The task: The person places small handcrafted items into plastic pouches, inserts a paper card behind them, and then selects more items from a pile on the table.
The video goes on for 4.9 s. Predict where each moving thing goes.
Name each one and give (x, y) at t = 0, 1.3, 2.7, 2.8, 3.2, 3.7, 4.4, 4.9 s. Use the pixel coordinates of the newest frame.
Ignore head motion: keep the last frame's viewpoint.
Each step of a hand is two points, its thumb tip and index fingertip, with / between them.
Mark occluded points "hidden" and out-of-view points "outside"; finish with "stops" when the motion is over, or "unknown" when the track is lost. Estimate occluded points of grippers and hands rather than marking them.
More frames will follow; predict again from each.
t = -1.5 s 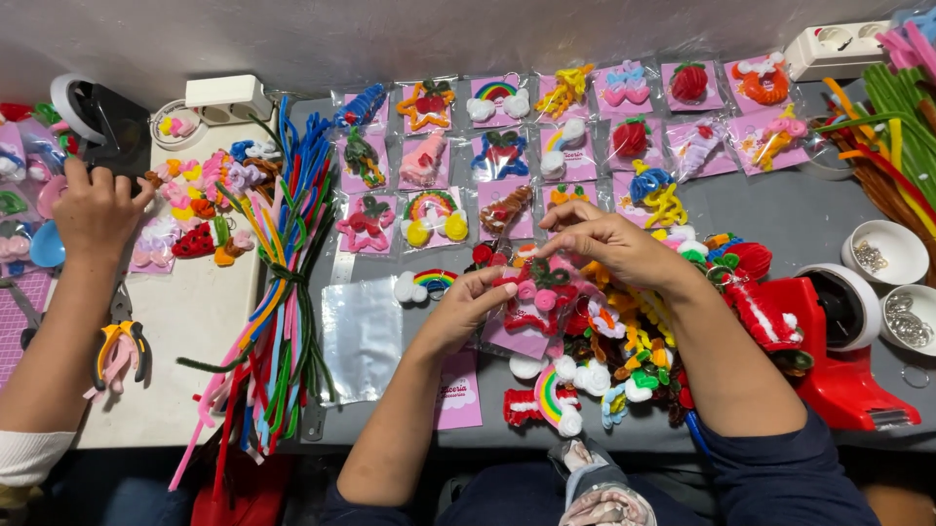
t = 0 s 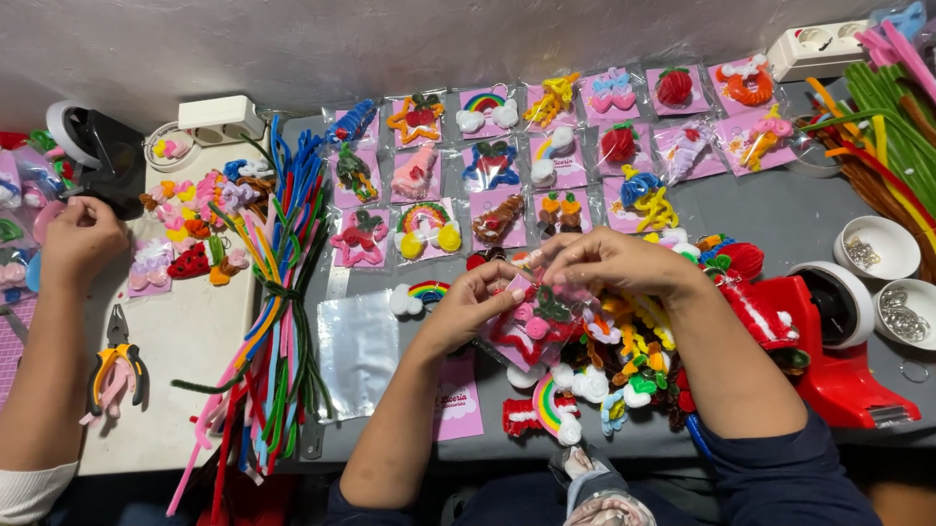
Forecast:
clear pouch with red star charm and pink card: (535, 319) (533, 311) (530, 303) (529, 300) (530, 300) (517, 274) (508, 263) (528, 303)
left hand: (521, 294)/(528, 279) (525, 298)/(528, 281) (520, 278)/(525, 255) (519, 278)/(526, 253) (518, 273)/(527, 253) (483, 250)/(496, 232) (464, 246)/(472, 237) (471, 262)/(468, 252)
right hand: (557, 283)/(545, 290) (566, 282)/(534, 272) (552, 265)/(541, 259) (552, 262)/(540, 250) (555, 259)/(542, 254) (557, 239)/(551, 234) (557, 231)/(553, 219) (575, 248)/(569, 230)

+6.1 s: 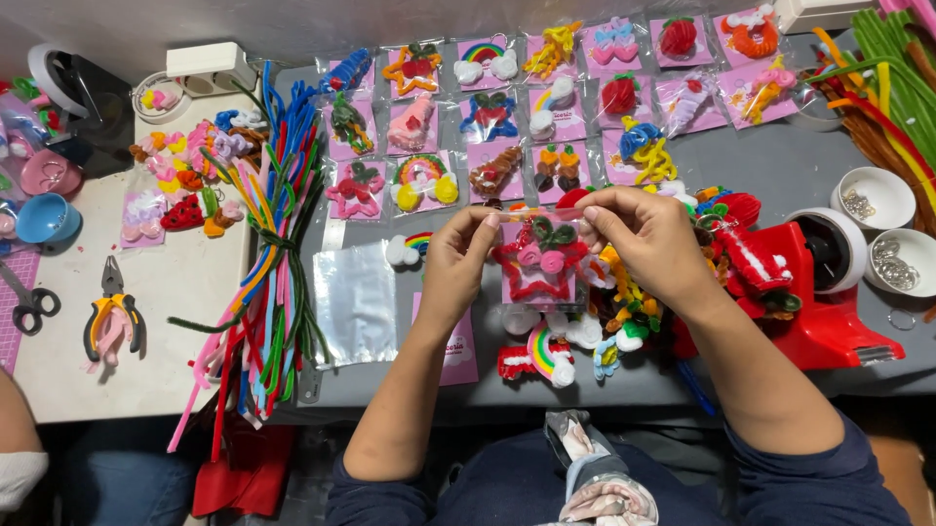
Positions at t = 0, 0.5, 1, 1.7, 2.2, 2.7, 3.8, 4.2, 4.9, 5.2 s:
clear pouch with red star charm and pink card: (540, 259) (539, 261) (539, 256) (540, 255) (497, 259) (473, 269) (477, 269) (473, 271) (483, 266) (490, 243)
left hand: (496, 217)/(509, 216) (496, 212)/(517, 221) (490, 209)/(508, 215) (491, 203)/(505, 209) (475, 200)/(484, 211) (476, 200)/(486, 213) (486, 201)/(492, 216) (482, 201)/(489, 214) (508, 201)/(514, 217) (526, 206)/(561, 201)
right hand: (593, 212)/(576, 207) (597, 213)/(581, 204) (594, 221)/(586, 218) (595, 224)/(584, 228) (852, 265)/(851, 258) (888, 335)/(868, 328) (896, 379)/(888, 369) (867, 383)/(858, 375) (830, 355)/(826, 340) (618, 227)/(638, 149)

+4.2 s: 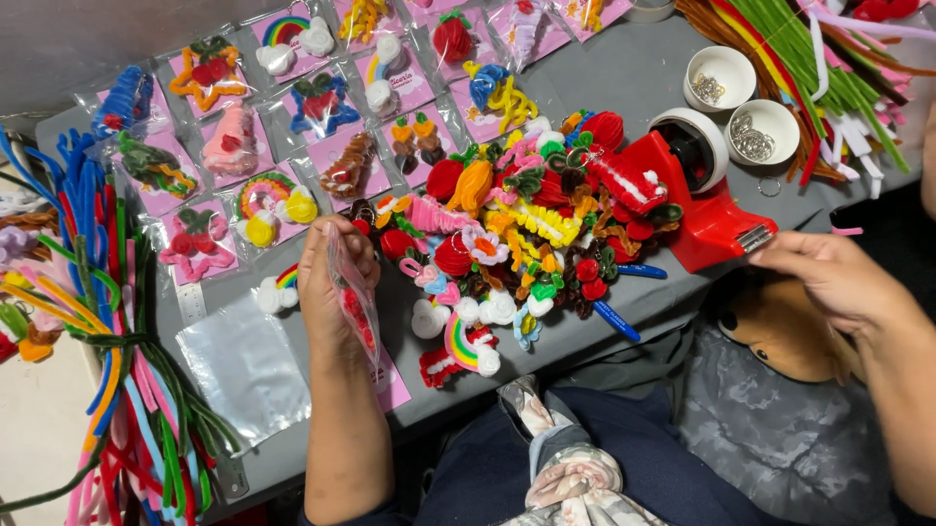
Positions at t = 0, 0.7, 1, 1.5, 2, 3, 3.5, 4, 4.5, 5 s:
clear pouch with red star charm and pink card: (354, 304) (359, 296) (362, 264) (370, 224) (387, 217) (378, 181) (383, 176) (371, 187) (379, 188) (363, 157)
left hand: (333, 223)/(347, 235) (363, 213)/(377, 227) (390, 206)/(424, 190) (363, 195)/(404, 194) (366, 200)/(373, 189) (359, 205)/(361, 187) (379, 209)/(377, 193) (342, 200)/(357, 190) (344, 198)/(361, 192) (326, 201)/(285, 171)
right hand: (759, 262)/(750, 256) (720, 259)/(713, 245) (481, 212)/(469, 122) (406, 199)/(367, 109) (419, 187)/(393, 99) (394, 184)/(392, 180) (400, 180)/(403, 174) (399, 162)/(423, 145) (396, 193)/(431, 139) (400, 178)/(395, 165)

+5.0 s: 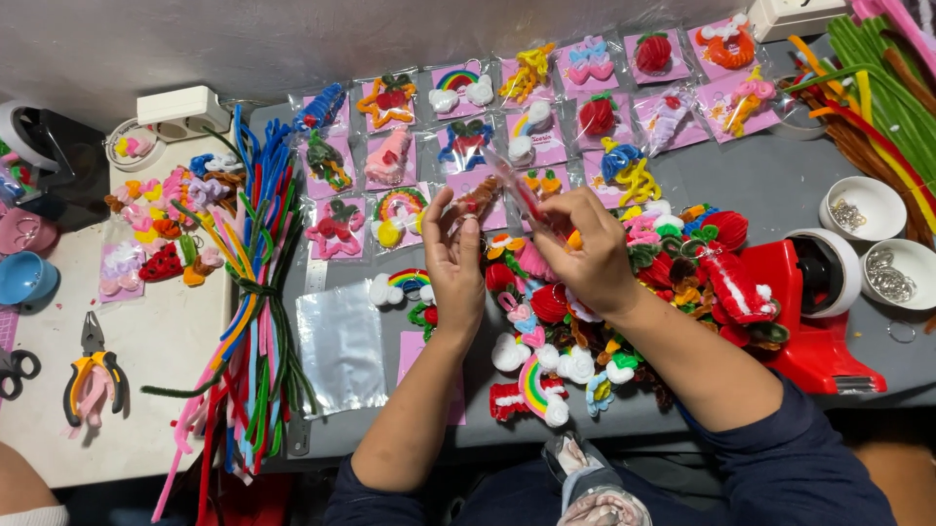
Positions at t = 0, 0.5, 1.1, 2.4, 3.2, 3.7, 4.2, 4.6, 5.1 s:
clear pouch with red star charm and pink card: (519, 194) (507, 222) (521, 231) (729, 165) (691, 162) stops
left hand: (467, 222)/(441, 189) (481, 222)/(488, 201) (488, 234)/(491, 224) (448, 215)/(431, 186) (447, 215)/(430, 185) (438, 215)/(422, 185) (361, 254)/(338, 204) (286, 335)/(262, 295) (286, 355)/(294, 340)
right hand: (532, 219)/(535, 207) (540, 203)/(547, 173) (523, 221)/(532, 213) (755, 142)/(758, 127) (740, 140)/(747, 126) (807, 371)/(919, 287) (809, 376)/outside (832, 385)/outside (832, 372)/(879, 356)

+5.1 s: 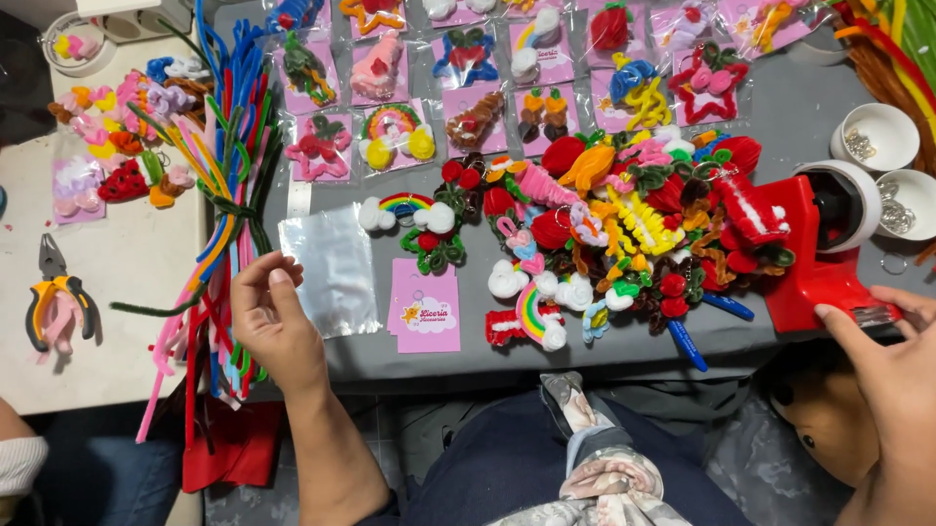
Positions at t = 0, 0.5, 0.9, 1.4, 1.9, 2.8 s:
left hand: (272, 272)/(280, 258) (255, 272)/(264, 258) (385, 304)/(397, 275) (426, 335)/(430, 300) (425, 337)/(425, 298) (305, 260)/(281, 256)
right hand: (826, 303)/(873, 287) (714, 261)/(736, 251) (454, 321)/(445, 300) (459, 339)/(455, 315) (462, 351)/(449, 309) (453, 328)/(423, 272)

